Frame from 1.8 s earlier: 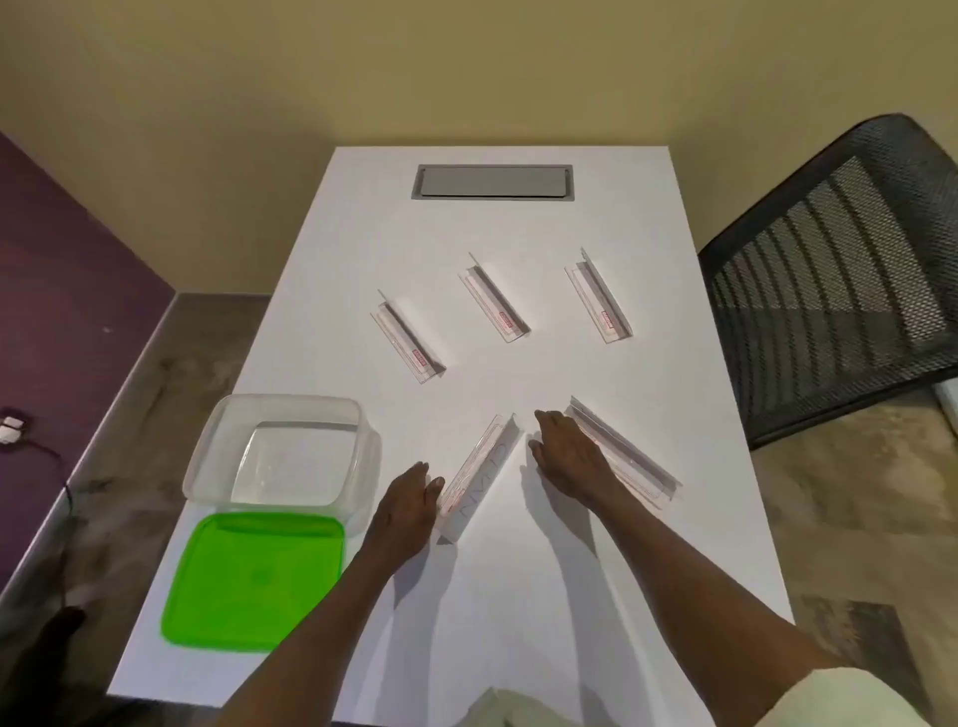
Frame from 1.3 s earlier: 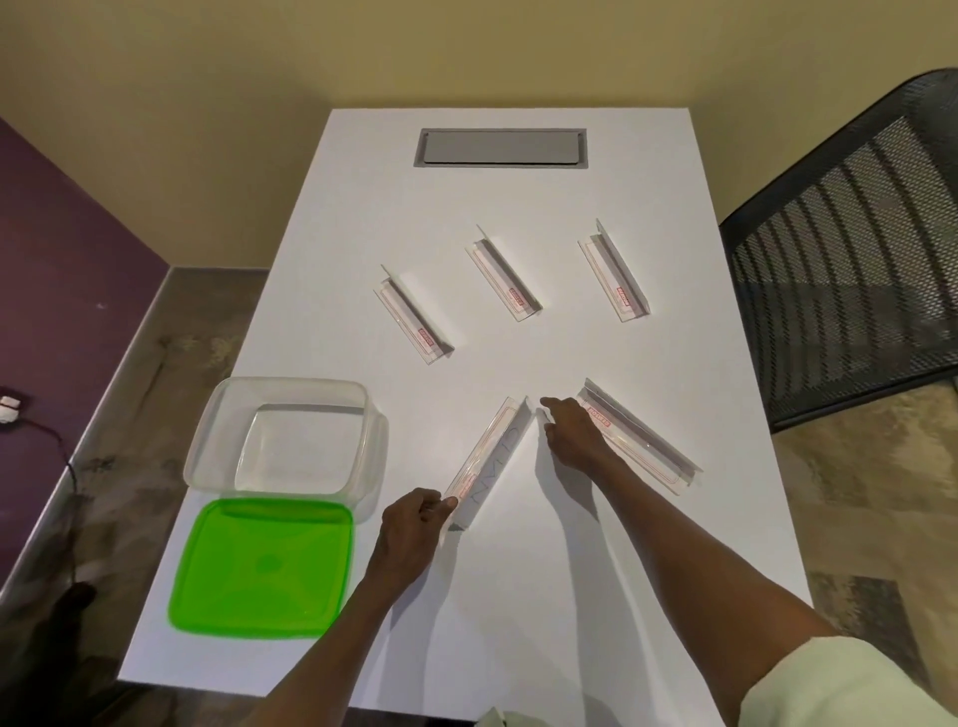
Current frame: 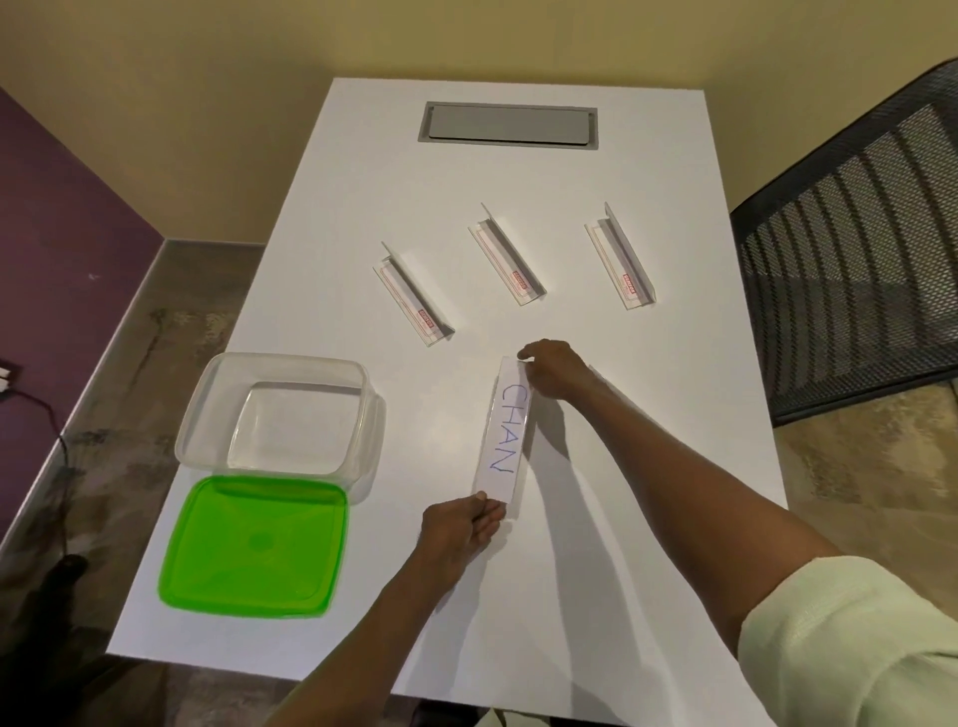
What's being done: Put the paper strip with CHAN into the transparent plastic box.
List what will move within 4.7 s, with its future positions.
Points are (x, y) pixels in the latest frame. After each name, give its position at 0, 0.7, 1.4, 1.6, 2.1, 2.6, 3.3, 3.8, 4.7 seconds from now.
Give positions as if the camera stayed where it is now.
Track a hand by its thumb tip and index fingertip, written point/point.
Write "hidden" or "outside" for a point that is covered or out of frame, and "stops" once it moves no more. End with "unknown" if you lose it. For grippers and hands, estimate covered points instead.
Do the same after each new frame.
left hand: (485, 499)/(496, 506) (482, 508)/(486, 510) (493, 364)/(492, 338) (502, 376)/(504, 352) (490, 376)/(500, 349) (454, 363)/(446, 355) (438, 404)/(428, 392) (435, 417)/(448, 393) (431, 407)/(435, 416)
right hand: (535, 366)/(522, 357) (503, 373)/(504, 366) (509, 488)/(511, 507) (511, 498)/(507, 504) (508, 488)/(500, 492) (556, 423)/(562, 426) (560, 409)/(567, 411) (567, 416)/(562, 393) (567, 419)/(557, 416)

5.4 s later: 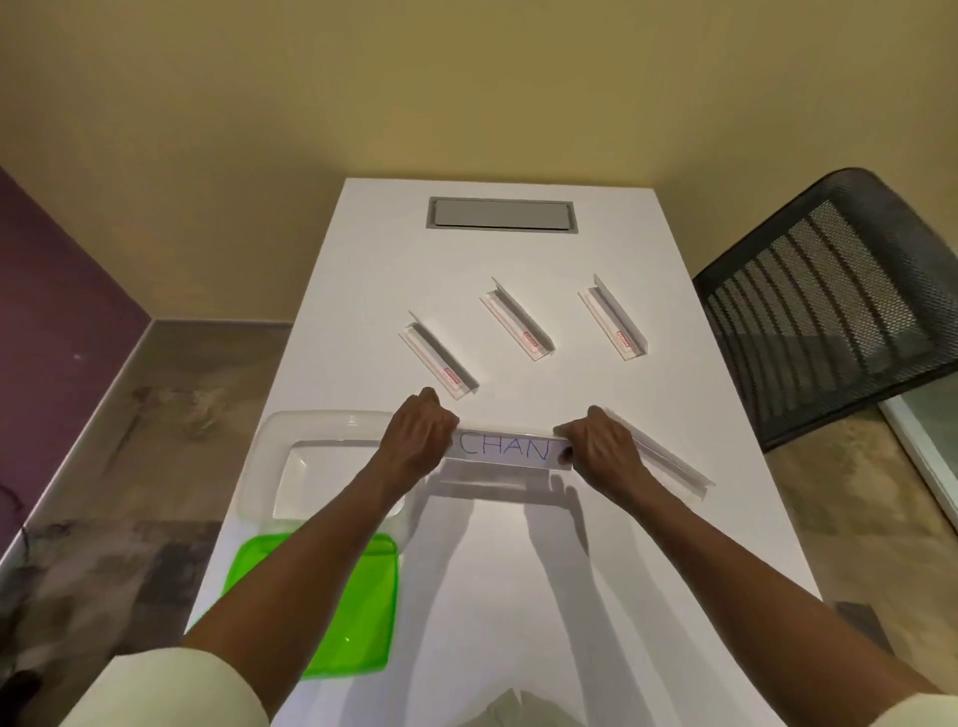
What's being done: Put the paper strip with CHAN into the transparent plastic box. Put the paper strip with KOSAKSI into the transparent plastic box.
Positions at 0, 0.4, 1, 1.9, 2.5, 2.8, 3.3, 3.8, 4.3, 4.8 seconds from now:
CHAN paper name strip: (506, 448) (426, 461) (333, 468) (331, 493) (335, 504) stops
left hand: (438, 431)/(441, 435) (352, 449)/(361, 435) (244, 452)/(272, 434) (268, 479)/(282, 473) (271, 471)/(288, 476) (270, 478)/(289, 475) (284, 485)/(294, 464) (398, 424)/(383, 413) (503, 406)/(491, 417) (564, 396)/(563, 398)
right hand: (580, 459)/(567, 431) (490, 451)/(493, 443) (406, 483)/(416, 468) (412, 503)/(399, 493) (399, 488)/(394, 494) (390, 485)/(391, 494) (377, 473)/(382, 474) (450, 447)/(457, 451) (590, 454)/(604, 459) (700, 432)/(706, 449)

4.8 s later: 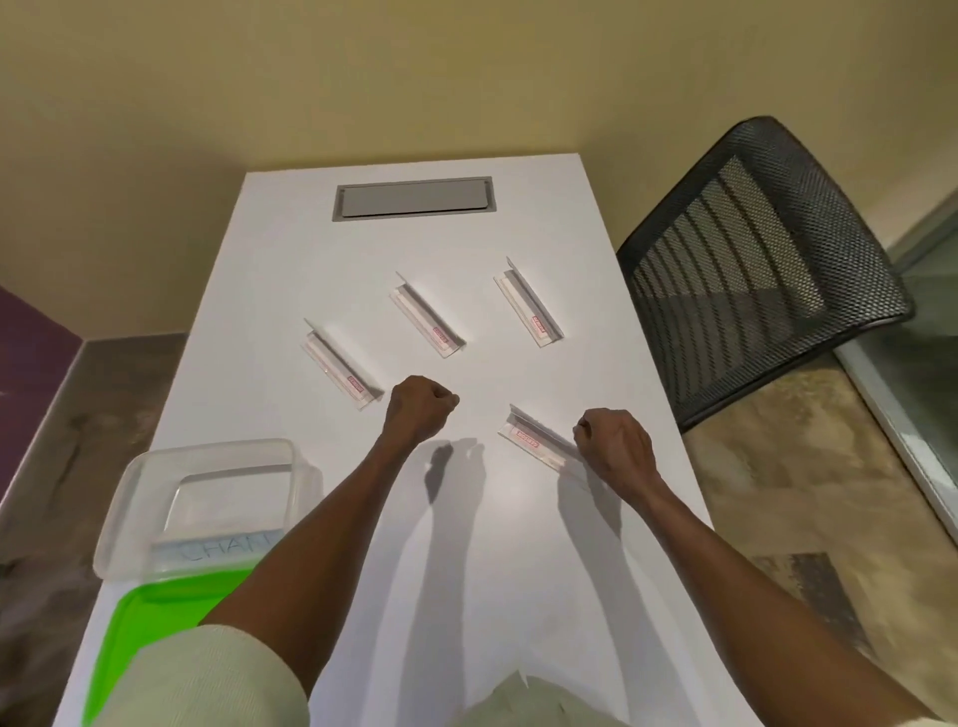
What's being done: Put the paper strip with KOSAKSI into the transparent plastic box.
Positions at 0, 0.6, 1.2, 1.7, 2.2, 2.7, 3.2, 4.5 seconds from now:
KOSAKSI paper name strip: (551, 447) (551, 447) (554, 450) (542, 400) (526, 410) stops
left hand: (448, 405)/(444, 407) (502, 380)/(496, 398) (497, 413)/(496, 407) (477, 397)/(478, 400) (460, 417)/(464, 420) (454, 425)/(460, 426) (447, 424)/(451, 391) (463, 400)/(471, 393)
right hand: (593, 428)/(599, 446) (637, 456)/(639, 463) (614, 468)/(617, 476) (604, 417)/(614, 418) (596, 421)/(587, 420) (591, 425)/(581, 427) (602, 411)/(592, 392) (581, 411)/(571, 395)

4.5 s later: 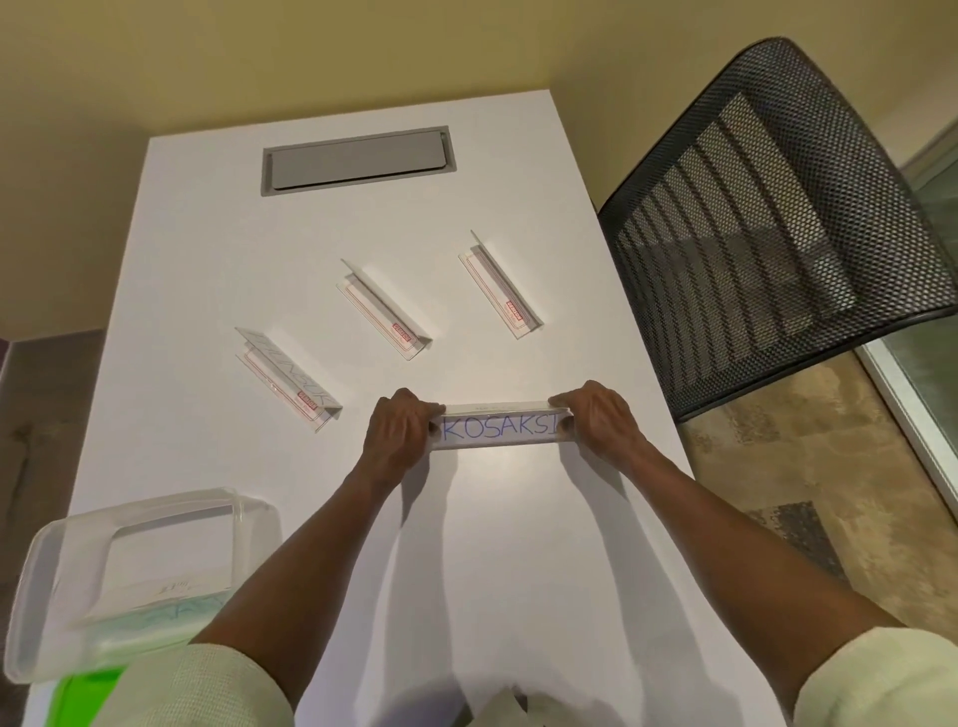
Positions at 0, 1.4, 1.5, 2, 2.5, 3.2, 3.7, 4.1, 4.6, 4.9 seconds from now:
KOSAKSI paper name strip: (498, 426) (207, 519) (187, 520) (143, 535) (149, 529) (153, 546) (150, 553) (165, 553) (166, 552) (186, 551)
left hand: (431, 418)/(440, 407) (97, 535)/(110, 505) (80, 539)/(90, 507) (42, 555)/(54, 528) (53, 554)/(56, 525) (55, 572)/(67, 549) (47, 566)/(61, 573) (65, 574)/(75, 581) (69, 555)/(87, 552) (81, 545)/(88, 544)
right hand: (567, 418)/(556, 398) (286, 516)/(287, 493) (263, 520)/(260, 494) (210, 523)/(222, 516) (211, 518)/(224, 511) (220, 533)/(222, 537) (210, 531)/(190, 563) (198, 532)/(206, 552) (187, 534)/(198, 543) (190, 557)/(173, 574)

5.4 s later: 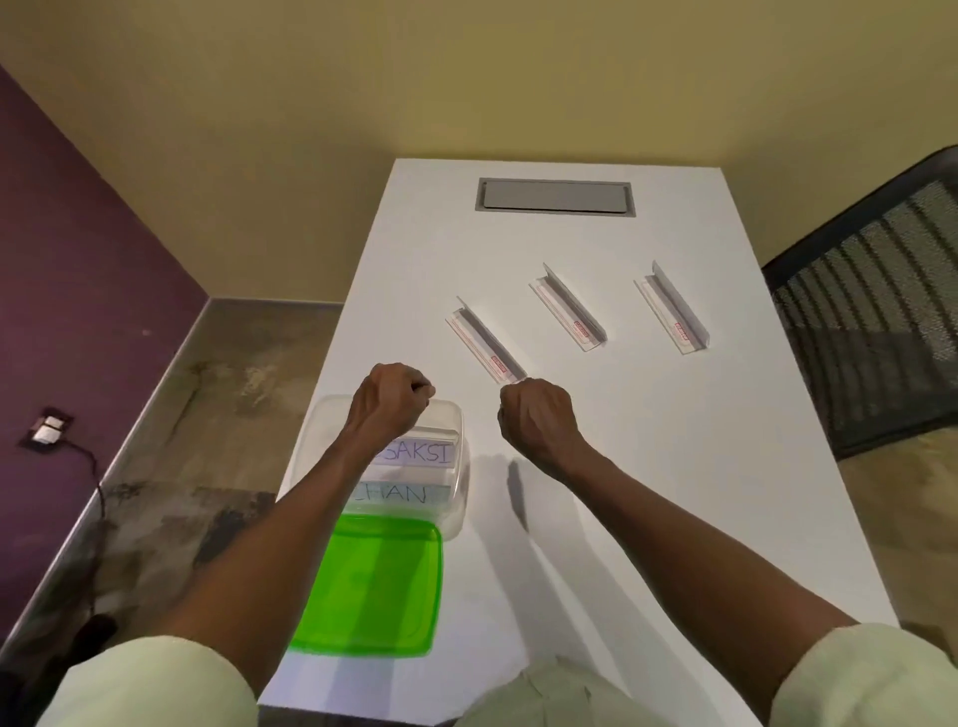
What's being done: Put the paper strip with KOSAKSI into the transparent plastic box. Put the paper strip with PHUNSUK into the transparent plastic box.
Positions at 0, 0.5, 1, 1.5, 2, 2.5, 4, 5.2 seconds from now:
PHUNSUK paper name strip: (486, 343) (486, 343) (486, 343) (486, 343) (486, 343) (489, 344) (564, 356) (578, 382)
left hand: (424, 387)/(430, 398) (502, 382)/(502, 404) (527, 363)/(520, 378) (482, 315)/(482, 313) (454, 298)/(467, 291) (461, 289)/(460, 299) (501, 350)/(510, 351) (504, 381)/(510, 386)
right hand: (526, 424)/(522, 418) (628, 433)/(630, 424) (654, 432)/(657, 416) (588, 387)/(584, 395) (544, 375)/(547, 373) (528, 372)/(529, 369) (630, 369)/(643, 381) (656, 394)/(648, 387)

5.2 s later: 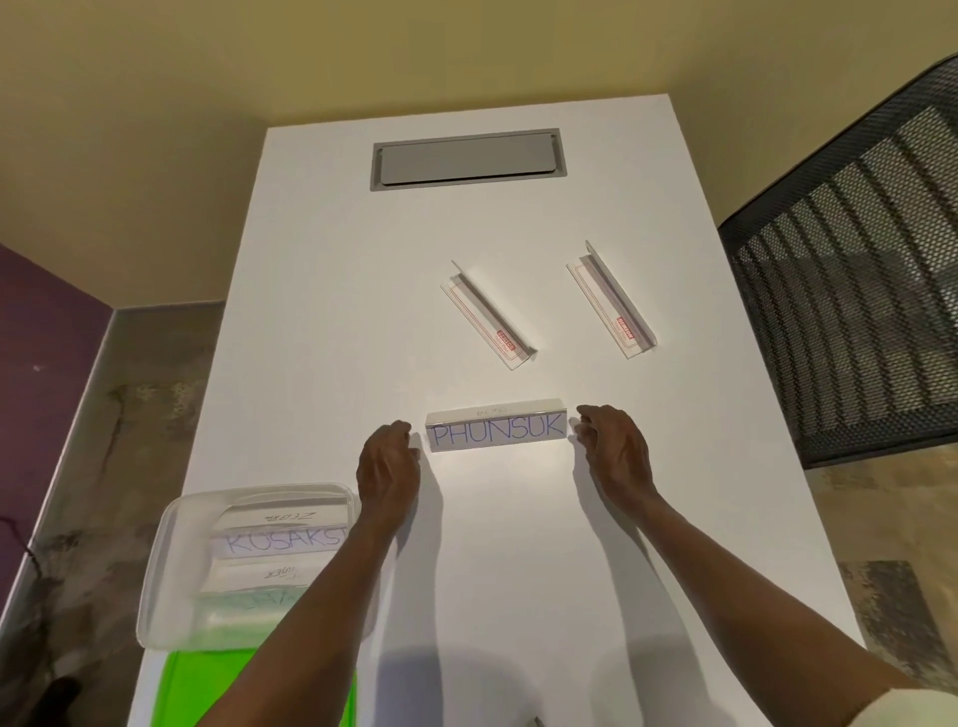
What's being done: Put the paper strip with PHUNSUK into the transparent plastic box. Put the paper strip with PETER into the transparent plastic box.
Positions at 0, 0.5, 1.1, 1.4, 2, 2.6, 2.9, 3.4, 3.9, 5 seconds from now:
PHUNSUK paper name strip: (497, 427) (494, 426) (493, 427) (490, 432) (415, 475) (244, 572) (212, 593) (228, 615) (226, 633) (245, 646)
left hand: (402, 444)/(415, 442) (422, 446)/(425, 416) (426, 432)/(431, 413) (418, 430)/(421, 413) (289, 465)/(329, 438) (148, 557)/(167, 528) (137, 585)/(146, 550) (178, 595)/(182, 572) (148, 645)/(154, 625) (261, 505)/(266, 509)
right hand: (591, 430)/(583, 419) (571, 429)/(557, 397) (571, 424)/(562, 407) (568, 425)/(562, 414) (528, 466)/(509, 446) (354, 551)/(362, 555) (311, 570)/(317, 549) (328, 584)/(328, 564) (309, 564)/(316, 563) (393, 569)/(386, 585)

